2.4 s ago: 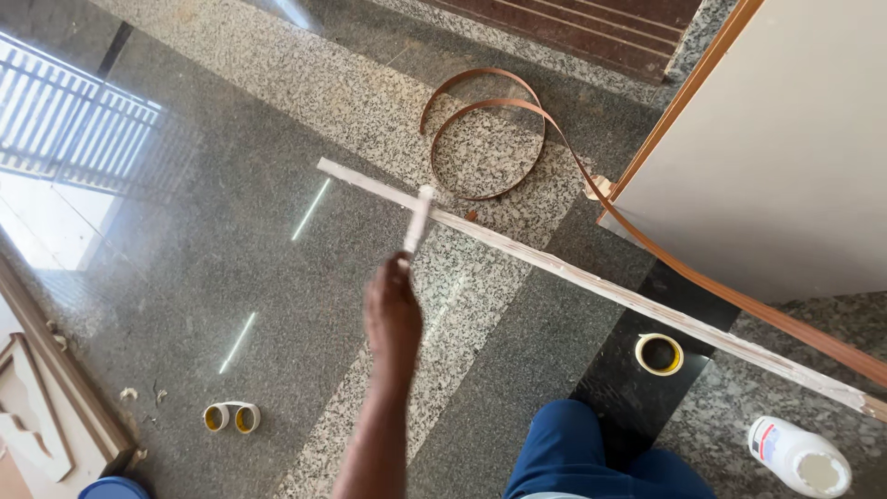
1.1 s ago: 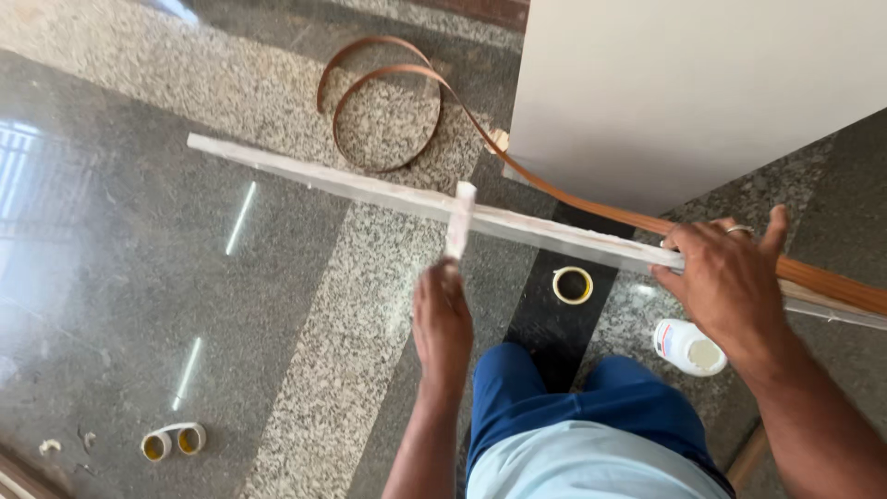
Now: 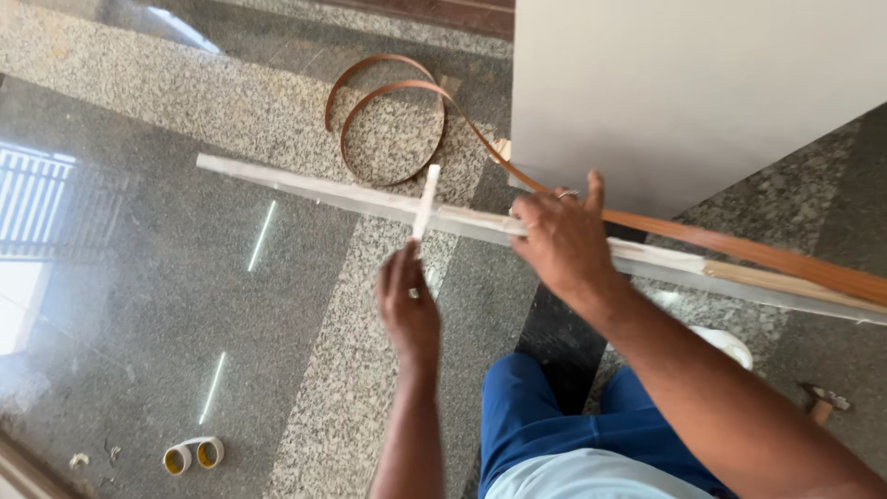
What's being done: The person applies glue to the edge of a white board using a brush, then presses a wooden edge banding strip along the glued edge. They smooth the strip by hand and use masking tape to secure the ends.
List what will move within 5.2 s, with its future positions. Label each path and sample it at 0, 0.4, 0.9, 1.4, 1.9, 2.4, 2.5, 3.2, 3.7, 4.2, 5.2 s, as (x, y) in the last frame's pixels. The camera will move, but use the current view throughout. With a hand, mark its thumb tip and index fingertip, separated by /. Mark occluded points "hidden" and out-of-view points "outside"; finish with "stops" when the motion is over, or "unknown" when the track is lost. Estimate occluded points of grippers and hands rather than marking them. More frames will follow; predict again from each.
flat glue spreader stick: (424, 211) (361, 224) (482, 240) (521, 275) (678, 283) (611, 278) (605, 274) (709, 307) (698, 306) (654, 292) (555, 215)
long wood-grain edge banding strip: (516, 173) (516, 173) (516, 173) (516, 173) (516, 173) (516, 173) (516, 173) (516, 173) (516, 173) (668, 156) (749, 173)
left hand: (418, 254)/(413, 238) (369, 278)/(365, 263) (482, 308)/(473, 284) (502, 325)/(495, 301) (659, 347)/(654, 321) (590, 338)/(585, 312) (572, 329)/(573, 301) (668, 360)/(662, 332) (677, 368)/(665, 339) (651, 351)/(631, 326) (581, 275)/(554, 253)
right hand: (508, 239)/(517, 211) (511, 237)/(523, 210) (579, 261)/(594, 226) (673, 271)/(705, 215) (736, 289)/(796, 226) (763, 287)/(806, 230) (748, 285)/(783, 229) (760, 288)/(817, 220) (823, 277)/outside (845, 206)/(885, 183) outside

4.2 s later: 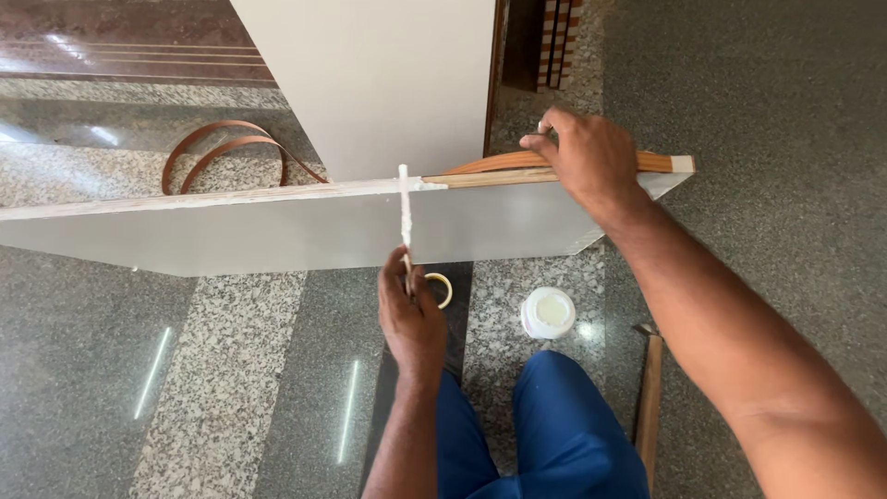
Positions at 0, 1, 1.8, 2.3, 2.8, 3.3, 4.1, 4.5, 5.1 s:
flat glue spreader stick: (406, 219) (322, 164) (456, 183) (460, 189) (429, 193) (518, 210) (544, 219) (533, 207) (491, 177)
long wood-grain edge banding strip: (471, 166) (522, 168) (524, 160) (523, 162) (514, 164) (524, 165) (511, 164) (514, 171) (488, 130)
left hand: (413, 271)/(397, 253) (354, 216)/(334, 202) (467, 238)/(455, 218) (441, 240)/(435, 219) (425, 240)/(418, 222) (516, 264)/(507, 245) (536, 273)/(526, 254) (509, 257)/(506, 230) (472, 214)/(463, 201)
right hand: (524, 146)/(548, 132) (635, 214)/(662, 162) (640, 209)/(672, 163) (641, 211)/(673, 160) (640, 214)/(674, 158) (637, 215)/(672, 156) (629, 208)/(662, 148) (625, 190)/(636, 179) (670, 152)/(666, 150)

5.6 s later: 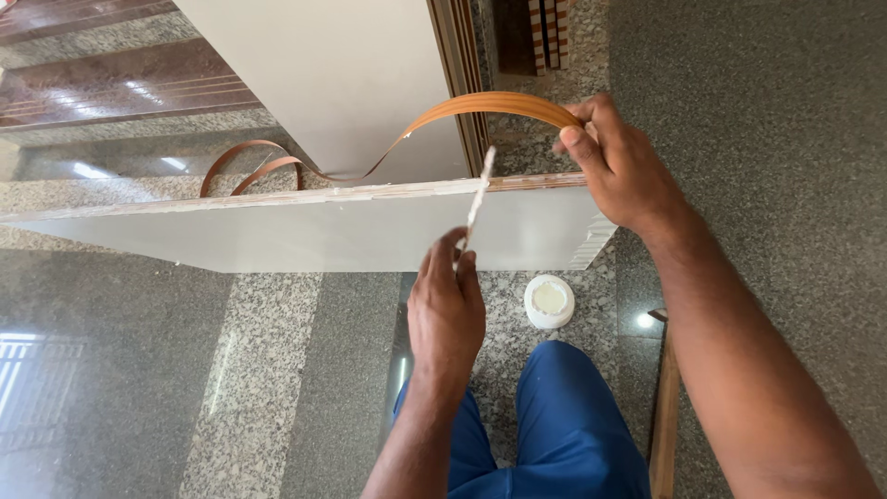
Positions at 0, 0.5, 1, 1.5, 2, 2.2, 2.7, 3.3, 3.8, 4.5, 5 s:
flat glue spreader stick: (478, 198) (426, 219) (487, 198) (522, 215) (490, 219) (546, 216) (558, 221) (542, 207) (523, 212) (566, 220) (531, 216)
long wood-grain edge banding strip: (420, 122) (422, 128) (418, 125) (409, 126) (410, 113) (411, 107) (403, 111) (406, 112) (399, 115) (395, 120) (403, 115)
left hand: (461, 260)/(454, 240) (437, 266)/(422, 251) (463, 250)/(460, 229) (507, 274)/(498, 250) (493, 280)/(482, 257) (533, 280)/(523, 252) (552, 297)/(543, 259) (524, 263)/(517, 233) (514, 277)/(505, 245) (558, 292)/(551, 251) (522, 283)/(520, 246)
right hand: (567, 129)/(568, 119) (571, 131)/(567, 107) (571, 134)/(572, 126) (588, 125)/(556, 90) (622, 118)/(580, 128) (627, 117)/(574, 120) (630, 119)/(576, 130) (626, 122)/(569, 122) (624, 122)/(571, 129) (631, 124)/(566, 130) (635, 117)/(567, 123)

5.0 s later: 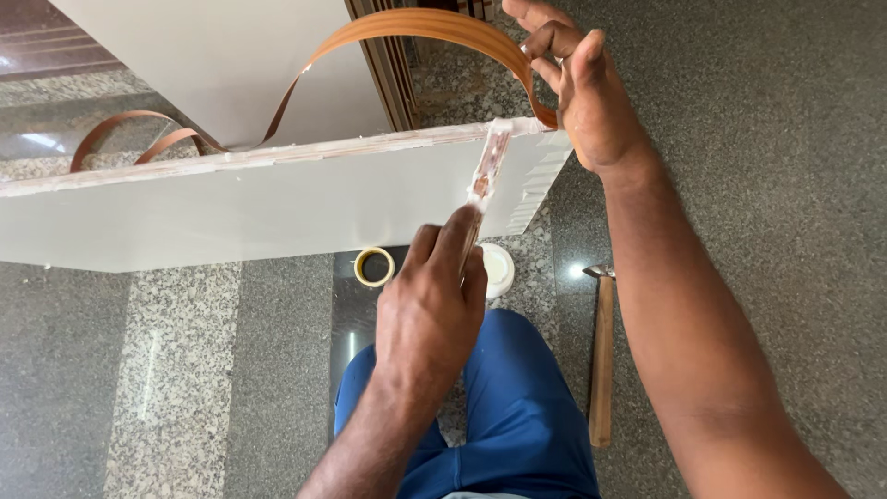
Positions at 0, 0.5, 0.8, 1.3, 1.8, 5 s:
flat glue spreader stick: (485, 175) (429, 164) (273, 194) (467, 280) (471, 288) (497, 286)
long wood-grain edge banding strip: (320, 53) (292, 65) (280, 71) (276, 91) (334, 140) (105, 198)
left hand: (480, 252)/(474, 210) (410, 242)/(399, 203) (262, 258)/(250, 235) (431, 314)/(438, 303) (472, 276)/(456, 276) (59, 212)/(20, 178)
right hand: (599, 50)/(518, 63) (583, 54)/(512, 82) (570, 61)/(508, 78) (525, 84)/(489, 79) (568, 54)/(471, 51) unknown

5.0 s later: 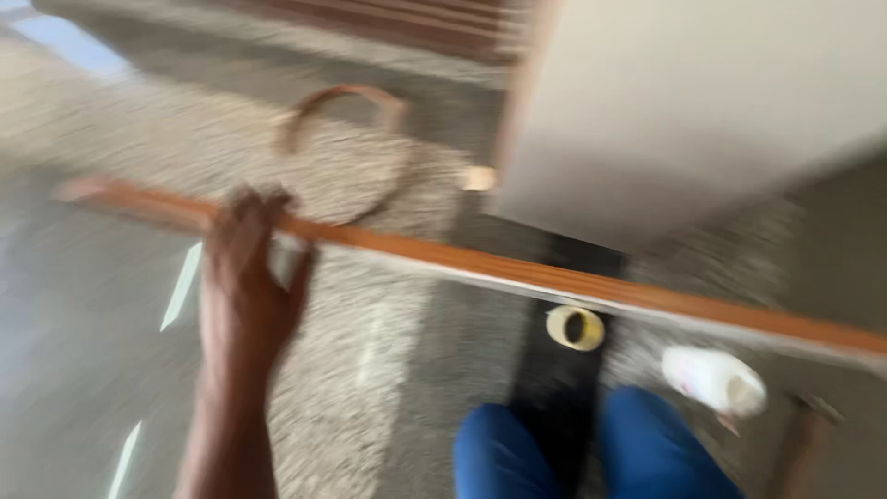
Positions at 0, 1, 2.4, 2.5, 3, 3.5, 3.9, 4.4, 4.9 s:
long wood-grain edge banding strip: (374, 243) (838, 367) (615, 323) (621, 334) (549, 301) (357, 283) (268, 226) (260, 219) (271, 217)
left hand: (314, 247)/(288, 203) outside outside/(829, 218) (854, 229)/(736, 216) outside/(823, 215) (519, 200)/(492, 193) (406, 156)/(393, 152) (408, 258)/(411, 224) (440, 259)/(446, 212)

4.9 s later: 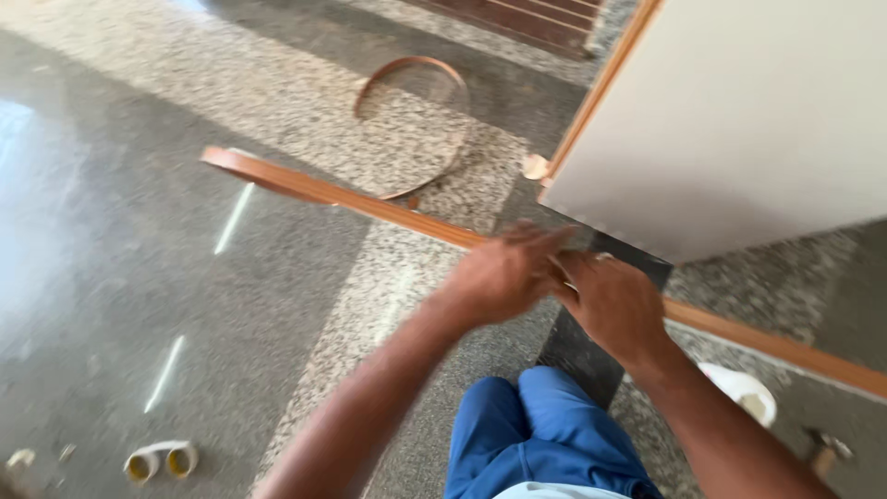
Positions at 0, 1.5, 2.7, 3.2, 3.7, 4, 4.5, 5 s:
long wood-grain edge banding strip: (409, 219) (416, 215) (486, 248) stops
left hand: (551, 272)/(561, 228) (540, 199)/(536, 184) (536, 169)/(527, 131) (646, 199)/(632, 163) (718, 251)/(753, 212) (773, 364)/(757, 287) (840, 153)/(785, 97) (797, 235)/(747, 170)
right hand: (549, 285)/(563, 262) (605, 295)/(624, 274) (614, 231)/(632, 172) (750, 239)/(722, 192) (806, 244)/(856, 177) (880, 264)/outside (688, 242)/(696, 200) (850, 237)/(781, 161)

